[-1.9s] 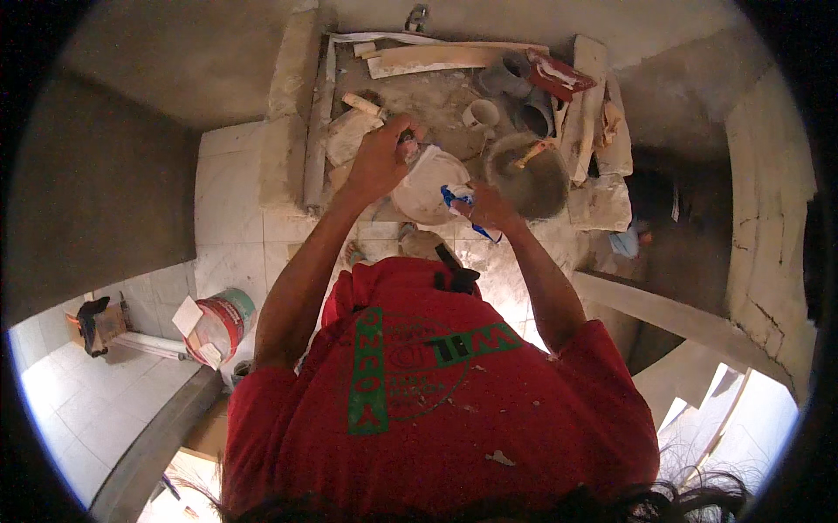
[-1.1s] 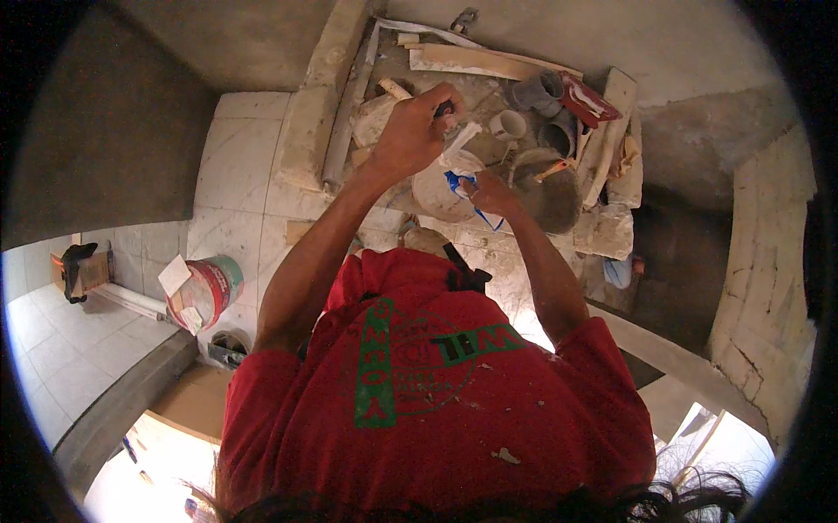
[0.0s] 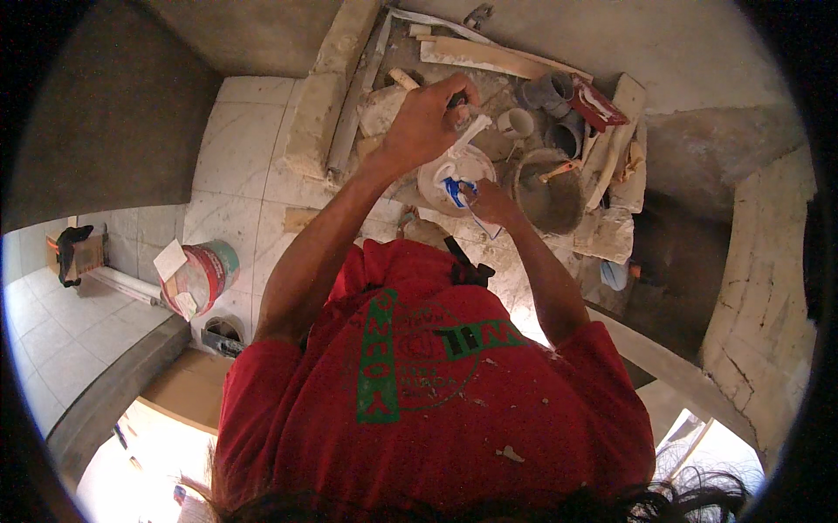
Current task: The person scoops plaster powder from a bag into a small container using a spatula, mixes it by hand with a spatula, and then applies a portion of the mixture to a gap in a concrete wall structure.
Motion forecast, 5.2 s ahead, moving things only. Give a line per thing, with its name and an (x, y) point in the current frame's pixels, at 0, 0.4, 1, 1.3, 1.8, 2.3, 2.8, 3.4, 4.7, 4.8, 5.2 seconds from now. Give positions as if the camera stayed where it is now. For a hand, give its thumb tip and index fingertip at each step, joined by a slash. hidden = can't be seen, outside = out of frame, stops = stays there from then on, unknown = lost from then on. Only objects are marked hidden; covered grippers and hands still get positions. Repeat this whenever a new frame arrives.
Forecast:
blue and white putty pouch: (461, 195) (495, 203) (474, 184) (486, 189) (495, 190) (474, 168) (472, 193) (481, 194) (456, 193) (464, 195) (474, 208)
black-handled putty knife: (465, 127) (464, 133) (462, 126) (462, 127) (461, 125) (462, 122) (464, 121) (471, 122) (455, 113) (455, 111) (472, 123)
right hand: (461, 187)/(480, 192) (492, 193)/(502, 192) (471, 176)/(489, 178) (476, 175)/(491, 183) (489, 179)/(504, 181) (470, 163)/(481, 161) (457, 178)/(469, 187) (473, 192)/(493, 190) (455, 192)/(469, 190) (461, 198)/(476, 195) (470, 202)/(481, 193)

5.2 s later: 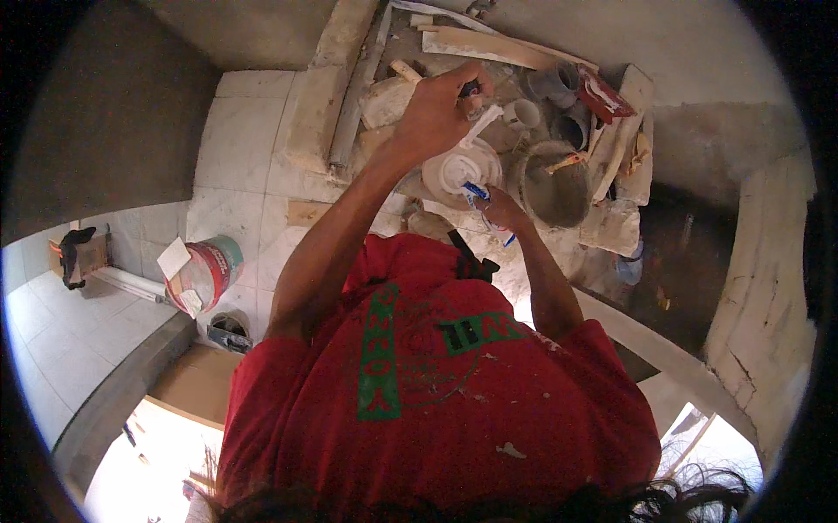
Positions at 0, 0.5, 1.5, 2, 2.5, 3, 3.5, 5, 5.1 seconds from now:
blue and white putty pouch: (479, 200) (483, 204) (509, 201) (518, 183) (512, 143) (508, 76) (484, 60) (499, 72) (499, 72)
black-handled putty knife: (478, 118) (479, 117) (451, 128) (425, 113) (362, 96) (306, 137) (287, 184) (306, 211) (305, 208)
wooden-handled trowel: (409, 73) (409, 73) (409, 73) (409, 73) (409, 73) (409, 73) (409, 73) (422, 86) (430, 87)
left hand: (476, 101)/(482, 88) (471, 101)/(482, 89) (428, 106)/(437, 100) (381, 93)/(381, 87) (290, 118)/(288, 104) (248, 178)/(243, 167) (245, 242)/(233, 232) (278, 261)/(264, 254) (273, 262)/(261, 251)
right hand: (475, 195)/(486, 185) (482, 198)/(480, 211) (508, 193)/(496, 196) (516, 175)/(504, 175) (506, 139)/(494, 137) (492, 79)/(493, 81) (474, 59)/(479, 53) (395, 87)/(396, 73) (400, 84)/(403, 71)

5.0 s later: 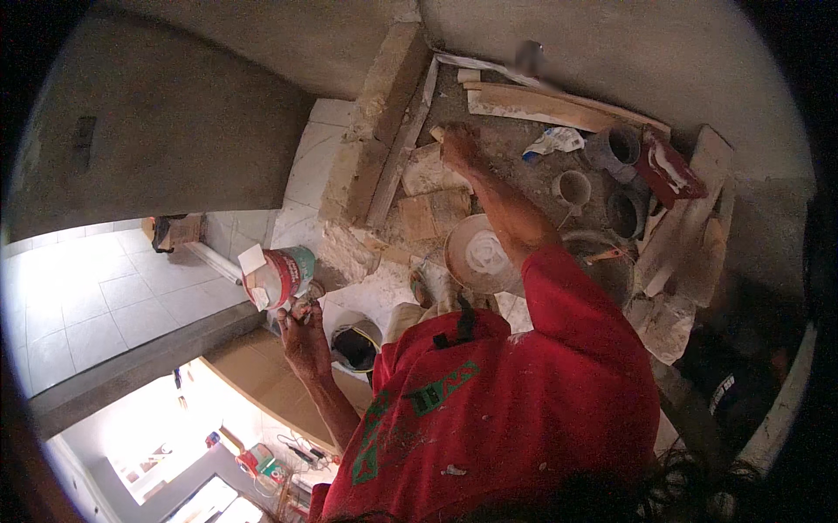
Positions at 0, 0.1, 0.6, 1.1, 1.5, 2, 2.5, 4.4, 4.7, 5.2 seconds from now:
black-handled putty knife: (327, 277) (327, 274) (341, 247) (319, 278) (311, 298) (330, 319) (346, 338) (457, 243) (553, 190) (589, 181)
wooden-handled trowel: (469, 152) (472, 155) (542, 212) (516, 291) (467, 276) (449, 237) (410, 268) (531, 288) (591, 257) (621, 207)
left hand: (296, 314)/(290, 305) (292, 314)/(288, 302) (313, 292)/(312, 275) (325, 312)/(311, 299) (321, 324)/(312, 309) (351, 339)/(338, 324) (364, 351)/(353, 341) (445, 269)/(443, 262) (542, 220)/(537, 212) (586, 210)/(578, 196)
right hand: (445, 149)/(447, 133) (447, 148)/(451, 133) (568, 206)/(596, 204) (512, 330)/(514, 309) (464, 303)/(469, 275) (454, 263)/(450, 247) (431, 287)/(427, 286) (515, 316)/(529, 302) (571, 281)/(577, 273) (601, 222)/(599, 220)

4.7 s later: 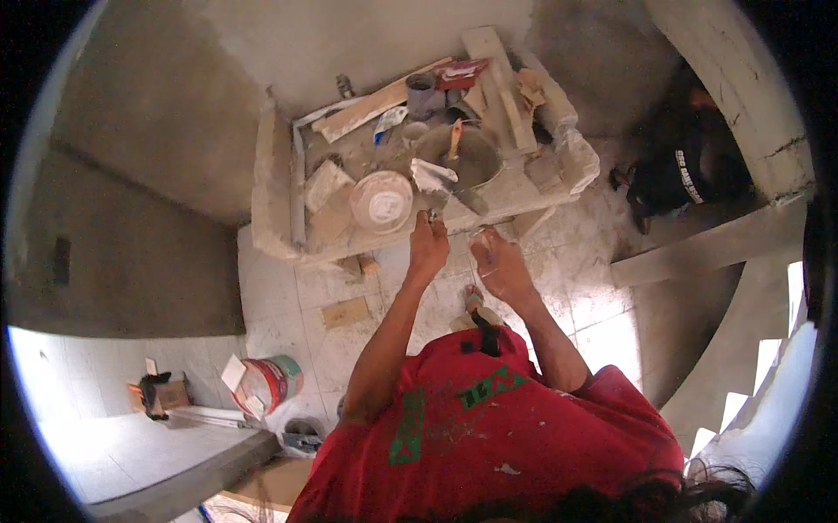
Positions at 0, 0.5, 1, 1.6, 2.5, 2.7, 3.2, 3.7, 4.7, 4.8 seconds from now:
black-handled putty knife: (433, 195) (463, 174) (448, 161) (438, 165) (447, 163) (454, 169) (439, 169) (447, 170) (429, 165) (428, 167)
wooden-handled trowel: (471, 209) (479, 170) (475, 172) (479, 157) (474, 180) (483, 164) (479, 164) (463, 177) (470, 181) (473, 169)
left hand: (438, 223)/(433, 220) (473, 196)/(462, 192) (455, 182)/(448, 179) (443, 186)/(434, 186) (452, 184)/(440, 182) (458, 187)/(448, 190) (443, 184)/(432, 188) (447, 187)/(437, 187) (435, 180)/(424, 189) (433, 181)/(423, 190)
right hand: (477, 244)/(482, 238) (483, 193)/(485, 195) (479, 198)/(480, 197) (477, 184)/(479, 184) (476, 205)/(485, 191) (477, 192)/(485, 186) (476, 188)/(482, 192) (467, 206)/(473, 201) (470, 207)/(479, 197) (472, 199)/(480, 192)

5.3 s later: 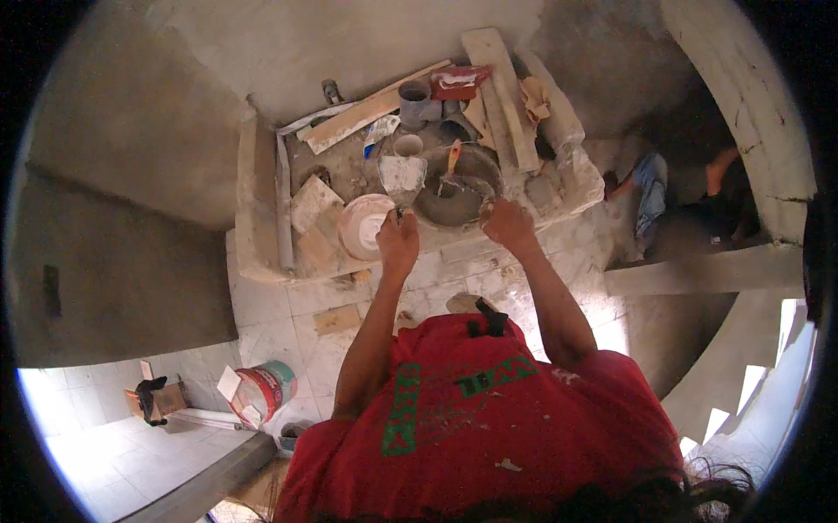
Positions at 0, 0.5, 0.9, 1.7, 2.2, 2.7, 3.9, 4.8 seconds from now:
black-handled putty knife: (402, 191) (395, 194) (415, 195) (423, 193) (404, 195) (412, 208) (485, 209) (392, 224)
wooden-handled trowel: (477, 196) (464, 196) (471, 192) (462, 194) (459, 189) (462, 201) (480, 236) (446, 198)
left hand: (411, 211)/(404, 218) (400, 218)/(397, 224) (417, 210)/(408, 215) (433, 214)/(425, 219) (411, 215)/(414, 223) (402, 224)/(399, 222) (470, 243)/(456, 229) (355, 244)/(357, 239)
right hand: (482, 215)/(496, 211) (476, 203)/(491, 205) (485, 221)/(493, 220) (465, 231)/(469, 221) (472, 211)/(476, 206) (472, 204)/(481, 186) (487, 243)/(482, 247) (391, 245)/(398, 237)

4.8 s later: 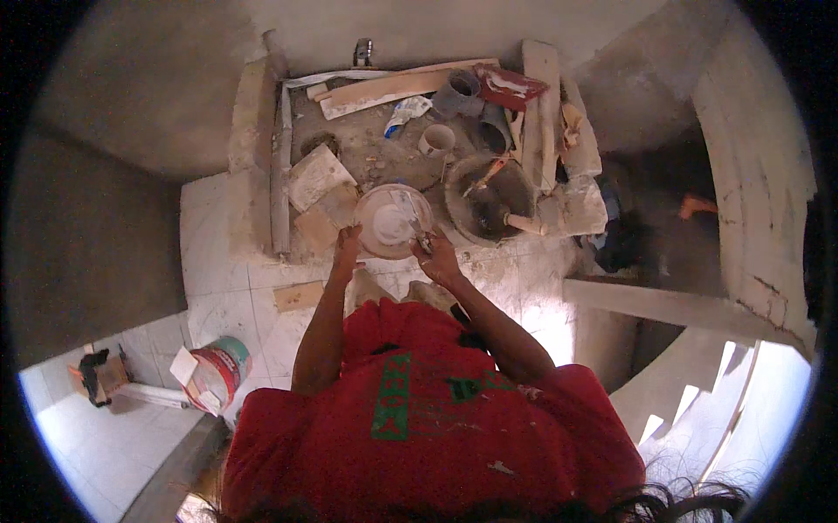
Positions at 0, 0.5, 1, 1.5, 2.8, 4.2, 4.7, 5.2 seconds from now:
black-handled putty knife: (414, 220) (421, 212) (431, 210) (433, 199) (434, 201) (433, 208) (470, 197) (484, 183)
round plastic plate: (393, 220) (392, 220) (394, 223) (382, 214) (387, 192) (374, 193) (386, 178) (394, 182)
left hand: (360, 231)/(358, 224) (365, 219)/(368, 224) (373, 239)/(364, 230) (354, 243)/(358, 213) (363, 236)/(355, 195) (349, 228)/(364, 200) (371, 206)/(378, 188) (371, 194)/(374, 185)
right hand: (412, 244)/(417, 235) (412, 233)/(419, 216) (415, 234)/(417, 226) (425, 223)/(422, 222) (450, 221)/(454, 208) (450, 221)/(434, 226) (486, 211)/(471, 216) (499, 195)/(485, 196)

